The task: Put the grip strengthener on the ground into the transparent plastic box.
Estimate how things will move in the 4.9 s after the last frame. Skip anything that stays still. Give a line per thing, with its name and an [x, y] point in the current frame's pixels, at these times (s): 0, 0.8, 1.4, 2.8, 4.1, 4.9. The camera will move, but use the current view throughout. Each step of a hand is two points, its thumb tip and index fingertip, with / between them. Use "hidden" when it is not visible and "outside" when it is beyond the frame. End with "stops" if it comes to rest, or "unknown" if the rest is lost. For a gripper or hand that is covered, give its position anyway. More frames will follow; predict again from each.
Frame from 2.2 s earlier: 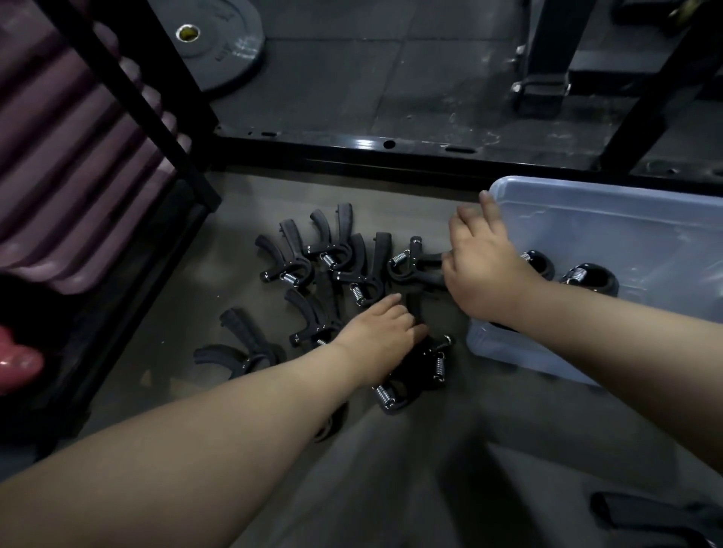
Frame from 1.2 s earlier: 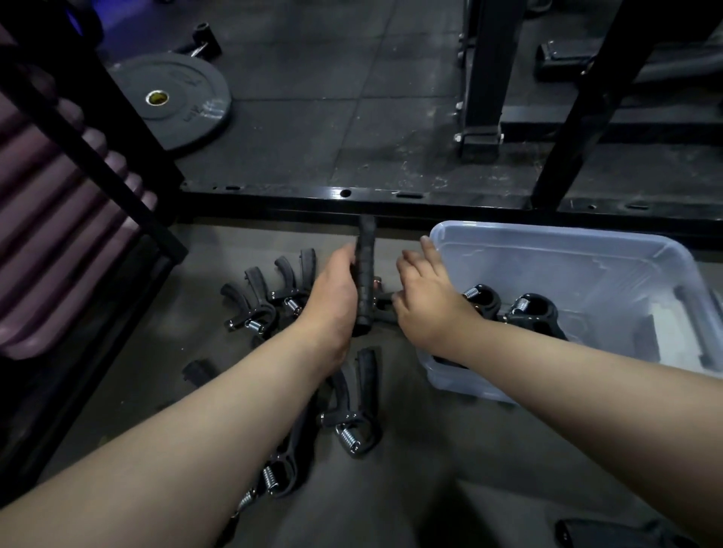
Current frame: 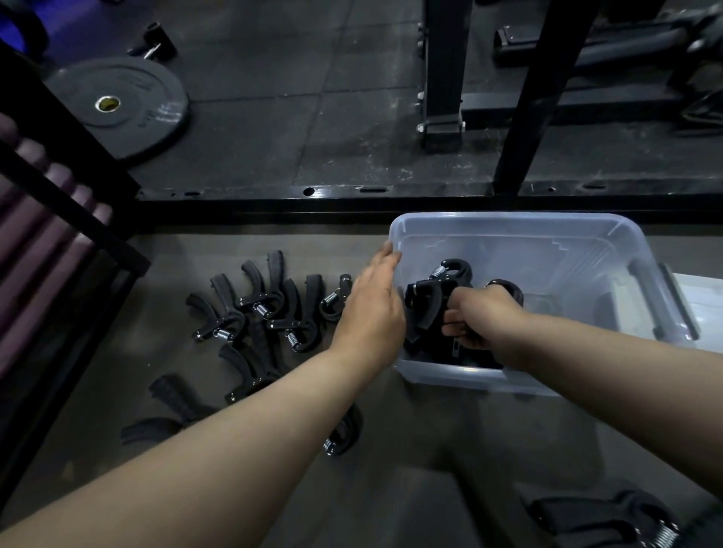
black grip strengthener: [251, 364] [251, 364] [251, 364] [251, 364] [253, 395] [303, 270]
left hand: [388, 284]/[396, 246] [386, 286]/[396, 248] [387, 283]/[396, 247] [314, 343]/[307, 318] [227, 402]/[240, 379] [292, 268]/[317, 284]
right hand: [452, 305]/[449, 304] [457, 306]/[473, 304] [442, 308]/[478, 296] [371, 279]/[368, 242] stops

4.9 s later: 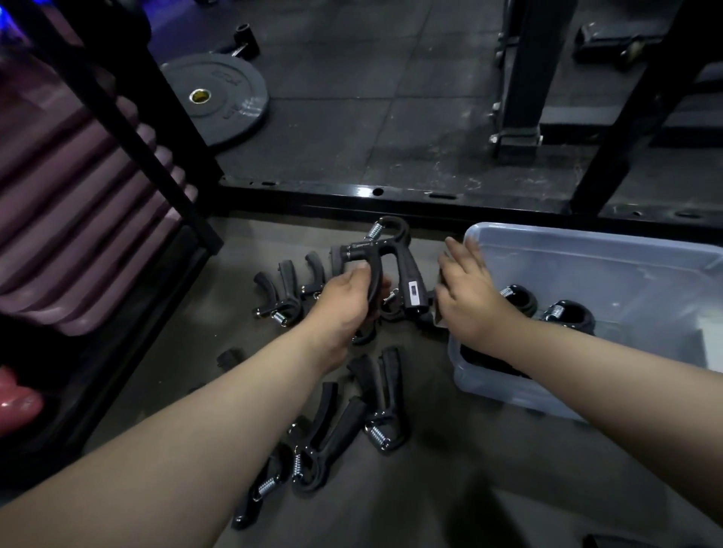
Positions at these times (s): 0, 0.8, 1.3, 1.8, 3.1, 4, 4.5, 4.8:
black grip strengthener: [382, 266] [563, 299] [581, 339] [562, 338] [572, 317] stops
black grip strengthener: [279, 297] [279, 297] [279, 297] [279, 297] [279, 297] [279, 297] [311, 333] [308, 337]
left hand: [368, 262]/[390, 281] [471, 298]/[486, 254] [464, 291]/[475, 248] [463, 291]/[474, 248] [431, 293]/[414, 277] [293, 329]/[284, 307] [307, 332]/[311, 316] [288, 347]/[300, 312]
right hand: [441, 279]/[443, 246] [575, 282]/[569, 283] [620, 337]/[622, 342] [593, 340]/[602, 348] [439, 268]/[447, 235] [433, 273]/[438, 243] stops

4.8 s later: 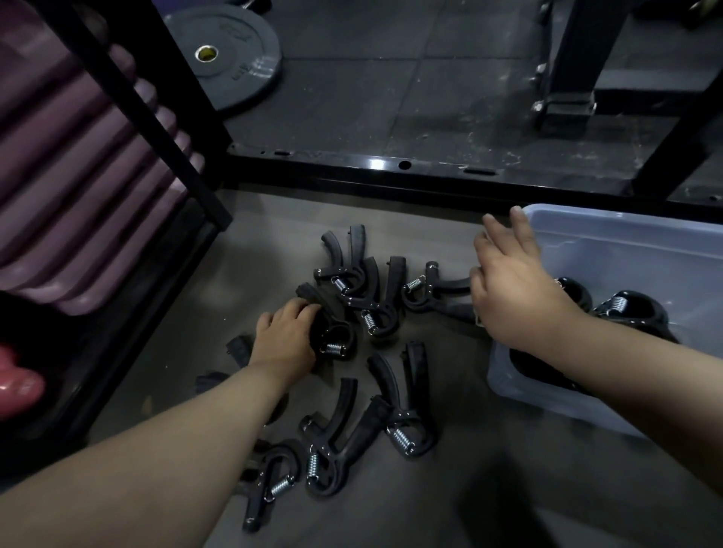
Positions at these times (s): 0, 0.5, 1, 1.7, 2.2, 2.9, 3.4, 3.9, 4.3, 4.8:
black grip strengthener: [325, 325] [333, 314] [426, 250] [599, 318] [552, 315] [554, 317] [550, 317] [578, 295] stops
left hand: [305, 337]/[317, 299] [316, 335]/[316, 320] [406, 247]/[430, 268] [515, 285]/[532, 241] [513, 287]/[530, 248] [515, 285]/[531, 248] [515, 283]/[530, 242] [504, 274]/[501, 235] [400, 330]/[389, 313] [420, 429]/[388, 354]
right hand: [478, 263]/[484, 227] [479, 262]/[488, 225] [492, 273]/[484, 237] [621, 312]/[618, 321] [560, 322]/[572, 326] [552, 331]/[584, 320] [557, 330]/[578, 317] [520, 267]/[517, 226] [479, 269]/[488, 227] [481, 268]/[489, 228]

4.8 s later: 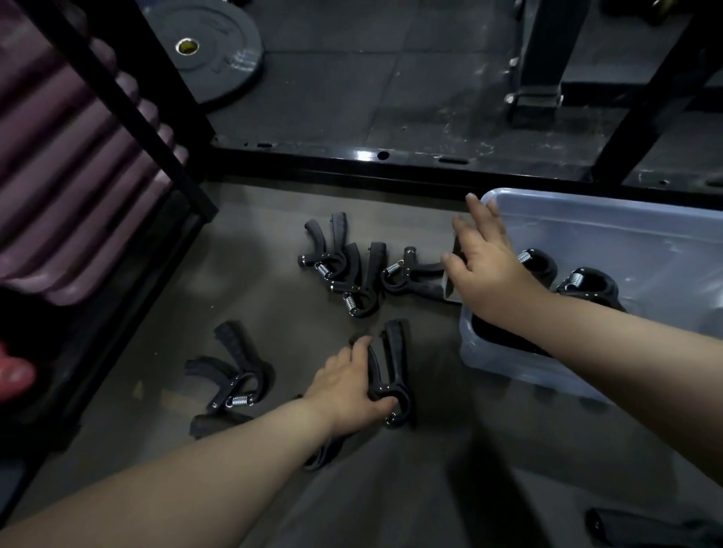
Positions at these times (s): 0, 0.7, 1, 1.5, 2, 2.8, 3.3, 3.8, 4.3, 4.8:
black grip strengthener: [389, 375] [390, 383] [406, 346] [392, 226] [541, 215] [602, 311] [596, 313] [593, 310] [601, 287] [601, 287]
left hand: [397, 399]/[368, 333] [367, 369]/[387, 321] [389, 351]/[379, 341] [368, 236]/[399, 257] [506, 214]/[508, 246] [476, 257]/[492, 220] [476, 258]/[492, 220] [473, 255]/[489, 217] [465, 248]/[454, 219] [380, 299]/[371, 279]
right hand: [449, 248]/[456, 211] [447, 248]/[456, 211] [447, 247]/[456, 210] [448, 247]/[454, 213] [551, 213]/[548, 223] [633, 300]/[631, 312] [619, 322]/[623, 315] [626, 302]/[623, 310] [482, 250]/[486, 210] [449, 245]/[459, 212]

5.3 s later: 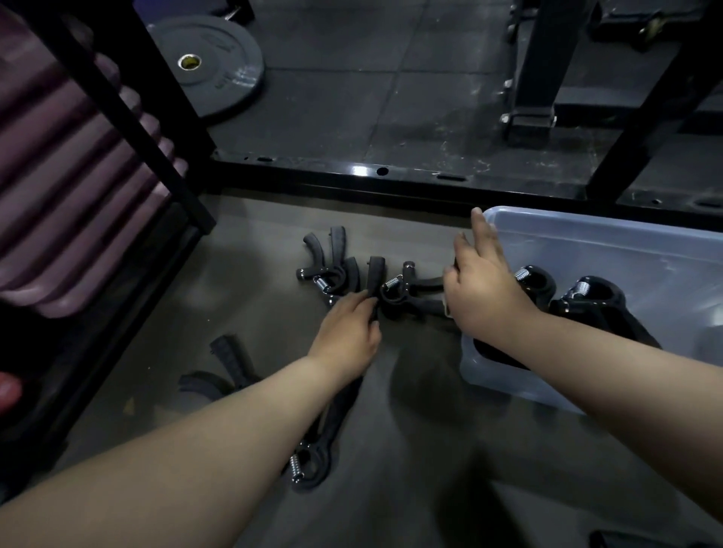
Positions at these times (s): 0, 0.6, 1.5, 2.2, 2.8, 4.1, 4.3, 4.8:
black grip strengthener: [411, 292] [417, 291] [391, 307] [432, 239] [543, 295] [514, 307] [512, 307] [535, 280]
left hand: [375, 322]/[372, 296] [420, 327]/[424, 288] [366, 287]/[366, 295] [447, 150]/[447, 177] [479, 290]/[483, 244] [481, 292]/[481, 247] [481, 291]/[481, 246] [473, 286]/[460, 248]
right hand: [453, 262]/[458, 230] [450, 260]/[457, 230] [453, 261]/[458, 231] [448, 252]/[445, 201] [563, 302]/[567, 306] [540, 308]/[561, 292] [537, 304]/[564, 281] [475, 269]/[482, 229]

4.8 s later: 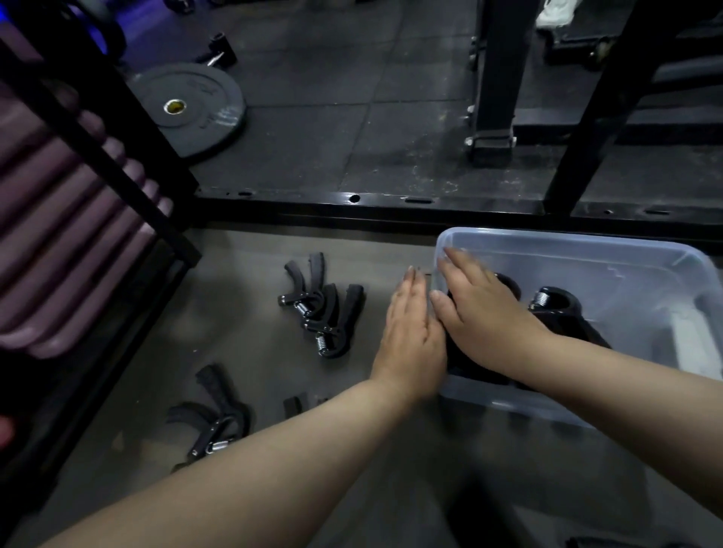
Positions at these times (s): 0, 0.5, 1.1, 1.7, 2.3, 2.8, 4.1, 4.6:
black grip strengthener: [300, 406] [300, 406] [300, 406] [302, 435] [364, 295] [440, 281] [562, 332] [574, 338]
left hand: [433, 304]/[420, 269] [336, 385]/[324, 350] [276, 528]/[272, 445] [306, 430]/[297, 421] [310, 276]/[333, 304] [385, 255]/[411, 284] [454, 296]/[453, 261] [497, 313]/[486, 277]
right hand: [433, 289]/[439, 251] [410, 289]/[418, 253] [408, 296]/[421, 261] [412, 294]/[418, 260] [409, 303]/[419, 257] [445, 286]/[445, 262] [579, 309]/[592, 313] [634, 343]/[638, 330]

